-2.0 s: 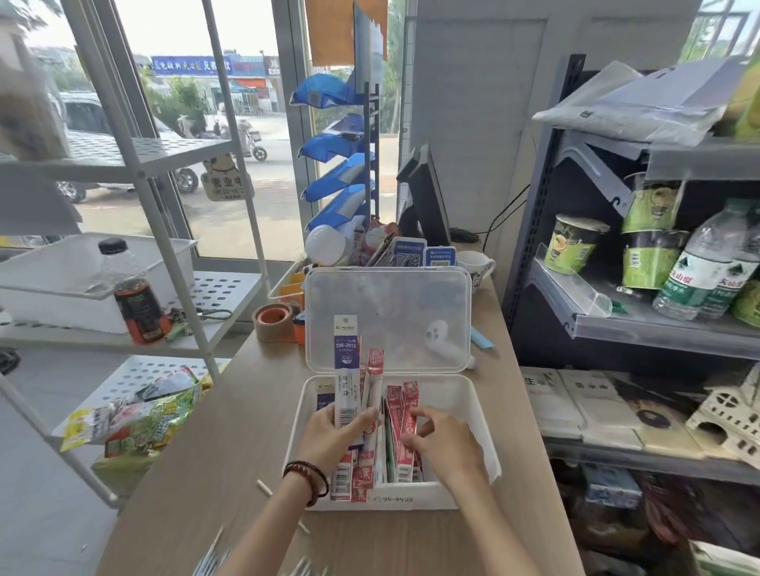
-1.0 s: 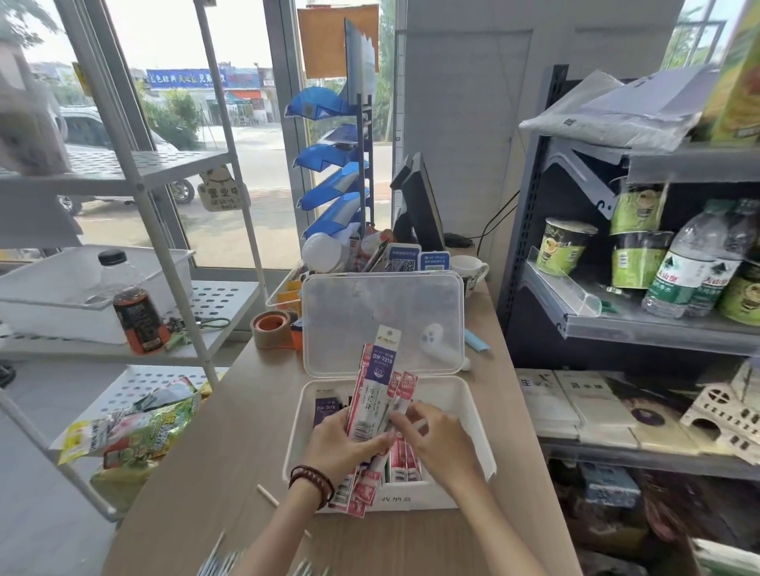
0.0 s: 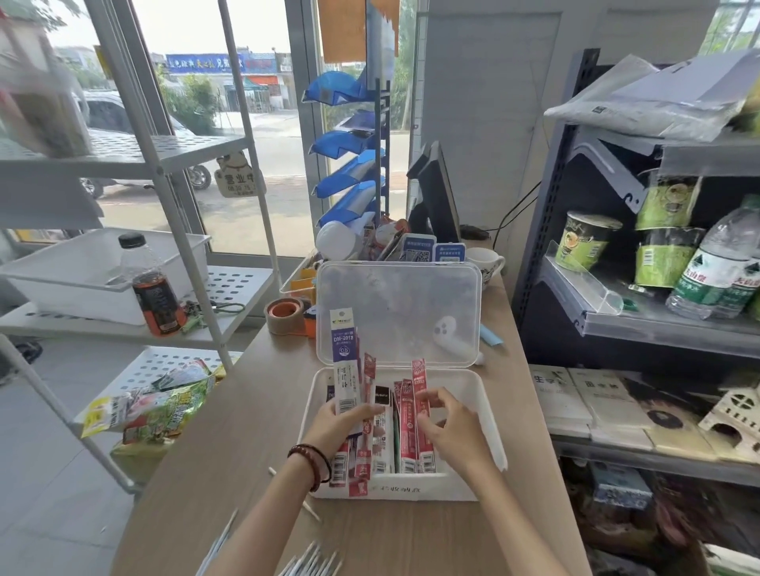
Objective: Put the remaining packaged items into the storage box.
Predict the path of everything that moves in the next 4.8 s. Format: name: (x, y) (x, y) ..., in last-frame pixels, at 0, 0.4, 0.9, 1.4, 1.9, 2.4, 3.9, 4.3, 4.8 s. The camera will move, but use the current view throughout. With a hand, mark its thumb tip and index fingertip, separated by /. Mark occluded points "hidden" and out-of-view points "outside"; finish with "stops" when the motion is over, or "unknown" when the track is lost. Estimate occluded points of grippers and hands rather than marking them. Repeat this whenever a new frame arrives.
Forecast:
red refill packet: (422, 416) (410, 412) (415, 418) (404, 423) (402, 408) hidden hidden hidden hidden
red refill packet: (367, 410) (371, 409) (379, 417) (382, 411) (417, 406) (403, 423) (399, 420) (399, 420) hidden
red refill packet: hidden hidden hidden hidden hidden hidden (398, 395) (395, 409) (388, 411)
left hand: (385, 409)/(375, 403) (382, 398)/(375, 401) (379, 409)/(378, 404) (386, 408)/(374, 402) (385, 405)/(379, 401) (380, 392)/(373, 397) (376, 394)/(373, 398) (377, 395)/(373, 398) (384, 400)/(379, 404)
right hand: (414, 412)/(412, 400) (400, 413)/(403, 394) (399, 423)/(414, 408) (390, 438)/(405, 398) (417, 396)/(415, 412) (402, 425)/(416, 398) (400, 411)/(418, 417) (401, 425)/(405, 397) (399, 418)/(409, 393)

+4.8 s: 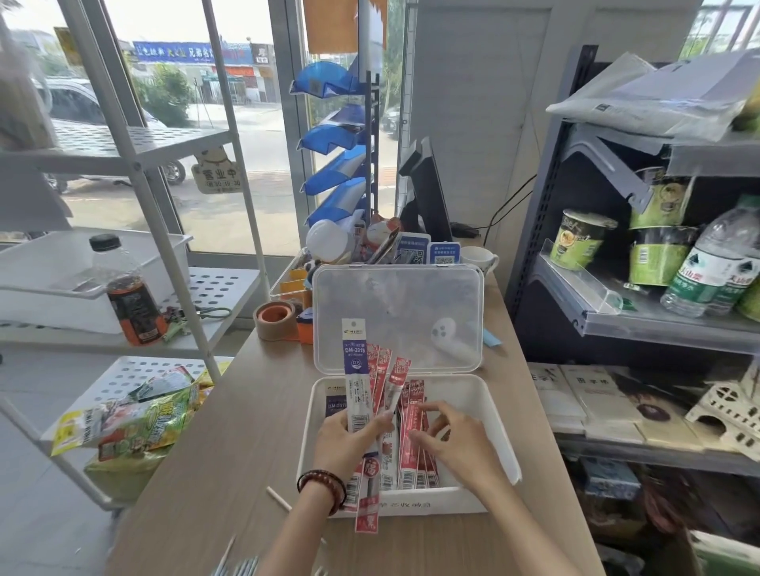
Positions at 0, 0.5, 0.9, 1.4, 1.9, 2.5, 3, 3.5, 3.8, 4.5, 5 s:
purple and white refill packet: (357, 376) (380, 381) (354, 379) (358, 383) (360, 386) (368, 379) (378, 383) (371, 383) (370, 382) (358, 381) (375, 384)
red refill packet: (386, 410) (399, 426) (432, 425) (436, 414) (421, 430) (415, 434) hidden hidden hidden hidden hidden
red refill packet: hidden hidden (371, 464) (377, 455) (375, 456) (376, 458) (404, 451) (443, 446) (421, 434) (416, 433) (416, 442)
left hand: (392, 413)/(386, 416) (410, 429)/(398, 422) (390, 411)/(383, 422) (383, 413)/(380, 422) (386, 410)/(380, 413) (391, 410)/(386, 413) (397, 421)/(395, 424) (391, 415)/(388, 419) (390, 415)/(387, 418) (383, 406)/(381, 414) (397, 419)/(389, 419)
right hand: (406, 430)/(415, 402) (410, 415)/(412, 425) (433, 405)/(438, 415) (424, 402)/(440, 411) (410, 436)/(419, 415) (403, 423)/(418, 411) (418, 414)/(427, 433) (428, 400)/(434, 416) (420, 415)/(420, 402) (411, 436)/(413, 410) (411, 414)/(413, 404)

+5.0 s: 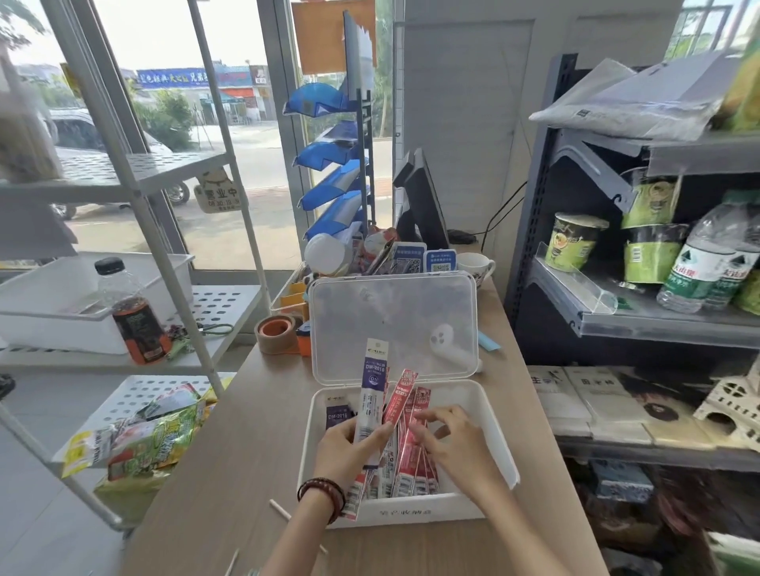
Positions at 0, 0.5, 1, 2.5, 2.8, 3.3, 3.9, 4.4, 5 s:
red refill packet: (389, 422) (420, 418) (433, 420) (409, 445) (409, 443) hidden hidden hidden hidden
red refill packet: hidden hidden hidden hidden (396, 427) (415, 430) (412, 435) (409, 439) (412, 443)
red refill packet: hidden (379, 449) (377, 453) (362, 471) (364, 470) (368, 479) (361, 467) (362, 463) (379, 466)
left hand: (394, 426)/(387, 427) (394, 418)/(392, 432) (385, 420)/(382, 427) (384, 419)/(378, 413) (386, 421)/(380, 415) (393, 430)/(389, 420) (380, 417)/(380, 423) (377, 423)/(377, 429) (396, 432)/(387, 423)
right hand: (409, 421)/(412, 411) (419, 413)/(420, 424) (436, 407)/(435, 415) (401, 444)/(413, 407) (406, 425)/(416, 407) (419, 413)/(426, 420) (422, 419)/(424, 417) (403, 446)/(411, 413) (401, 435)/(404, 434)

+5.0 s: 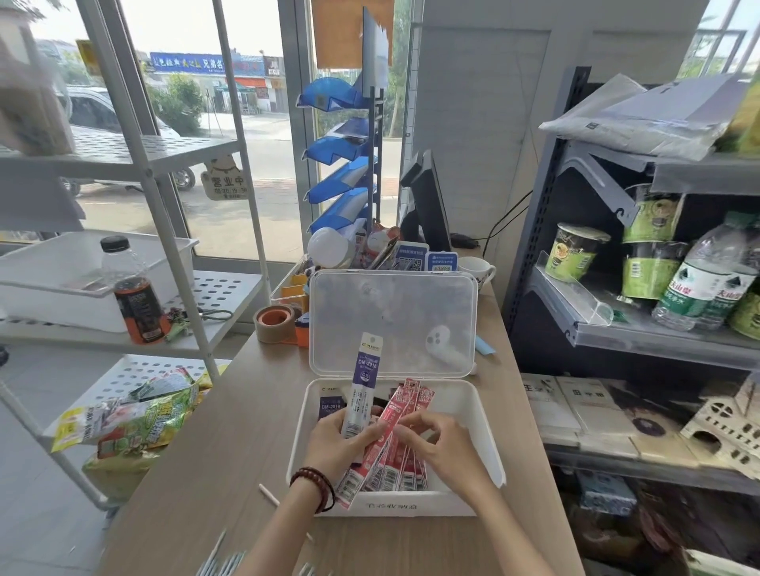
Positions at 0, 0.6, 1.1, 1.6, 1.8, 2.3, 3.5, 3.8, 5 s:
purple and white refill packet: (362, 387) (367, 393) (367, 389) (367, 387) (369, 388) (367, 393) (366, 414) (330, 434) (327, 440)
red refill packet: (373, 448) (412, 423) (424, 427) (407, 430) (406, 433) (404, 434) (399, 457) stops
left hand: (388, 424)/(379, 415) (364, 406)/(369, 429) (365, 404)/(363, 422) (367, 403)/(366, 421) (367, 404)/(370, 418) (371, 407)/(365, 407) (304, 417)/(308, 416) (264, 433)/(269, 428) (263, 555)/(262, 532)
right hand: (393, 427)/(395, 427) (424, 412)/(429, 417) (426, 410)/(418, 405) (405, 430)/(401, 413) (402, 433)/(400, 408) (405, 432)/(397, 414) (379, 400)/(392, 388) (334, 437)/(338, 401) (330, 563)/(326, 527)

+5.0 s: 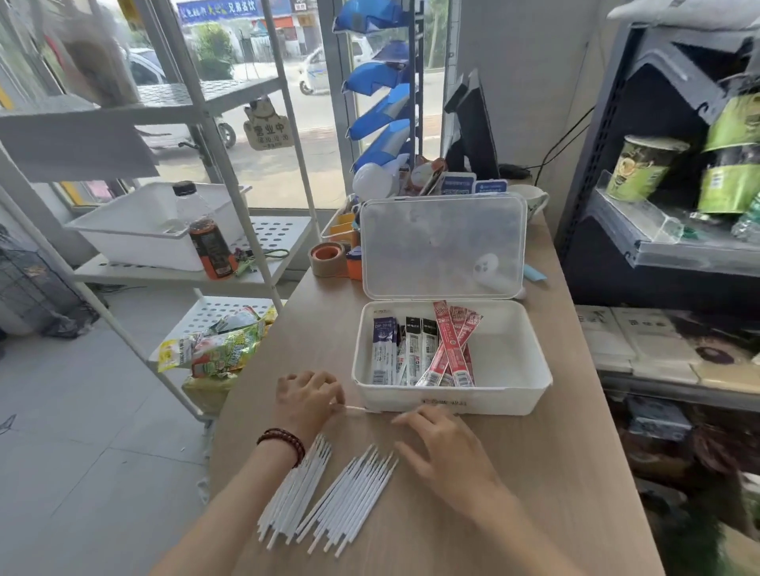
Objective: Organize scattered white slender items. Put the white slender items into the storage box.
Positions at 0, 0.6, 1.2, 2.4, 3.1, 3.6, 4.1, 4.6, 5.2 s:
bunch of white pen refills: (296, 489) (297, 488) (344, 496) (348, 455) (354, 456) (345, 429) (378, 443) (423, 345) (426, 316)
single white pen refill: (354, 409) (282, 452) hidden hidden hidden hidden hidden hidden hidden
single white pen refill: hidden hidden hidden hidden hidden hidden hidden (450, 367) (484, 345)
left hand: (336, 440)/(334, 422) (276, 453)/(270, 456) (361, 527)/(318, 453) (344, 478)/(331, 443) (340, 456)/(333, 442) (371, 417)/(375, 429) (402, 430)/(402, 427) (449, 352)/(446, 356) (449, 314)/(450, 330)
right hand: (393, 441)/(388, 416) (387, 471)/(384, 441) (379, 483)/(378, 454) (397, 458)/(398, 436) (399, 468)/(400, 444) (405, 453)/(407, 438) (403, 438)/(403, 433) (446, 364)/(452, 358) (474, 349)/(475, 345)

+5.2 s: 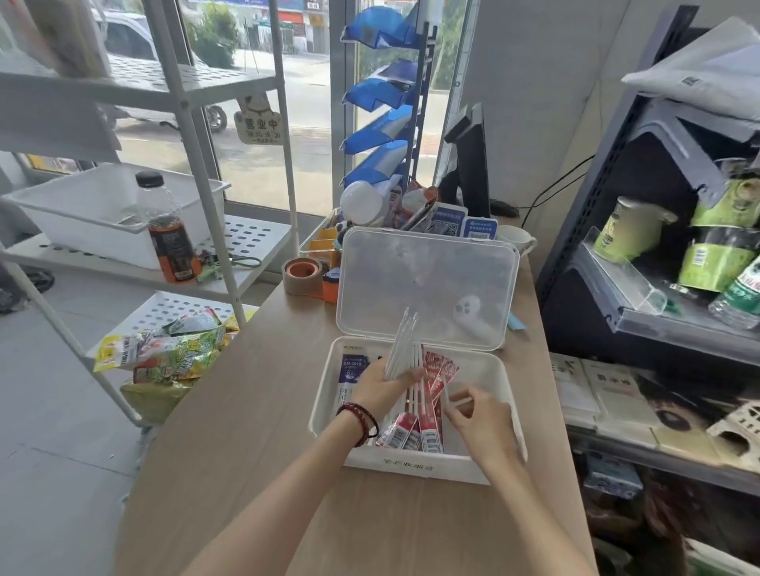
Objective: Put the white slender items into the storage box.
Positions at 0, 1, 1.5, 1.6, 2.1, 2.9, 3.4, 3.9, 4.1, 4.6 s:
bunch of white pen refills: (401, 368) (400, 370) (409, 371) (410, 373) (415, 379) (405, 369) stops
single white pen refill: (458, 401) (447, 421) hidden hidden hidden hidden hidden hidden hidden hidden
single white pen refill: hidden hidden (428, 396) (430, 398) (433, 404) (449, 422) hidden hidden hidden hidden
single white pen refill: hidden hidden hidden hidden hidden hidden hidden hidden (433, 395) (452, 413)
left hand: (427, 366)/(424, 381) (423, 374)/(410, 391) (434, 384)/(422, 393) (435, 385)/(422, 397) (438, 388)/(428, 405) (428, 377)/(409, 396) (424, 373)/(406, 392) (427, 374)/(409, 389) (431, 378)/(426, 387) (425, 372)/(432, 377)
right hand: (447, 405)/(449, 400) (459, 428)/(448, 428) (430, 396)/(436, 399) (431, 396)/(438, 398) (438, 393)/(448, 398) (466, 426)/(457, 419) (441, 396)/(444, 380) (431, 382)/(435, 390) (425, 391)/(433, 398) (462, 415)/(458, 412)

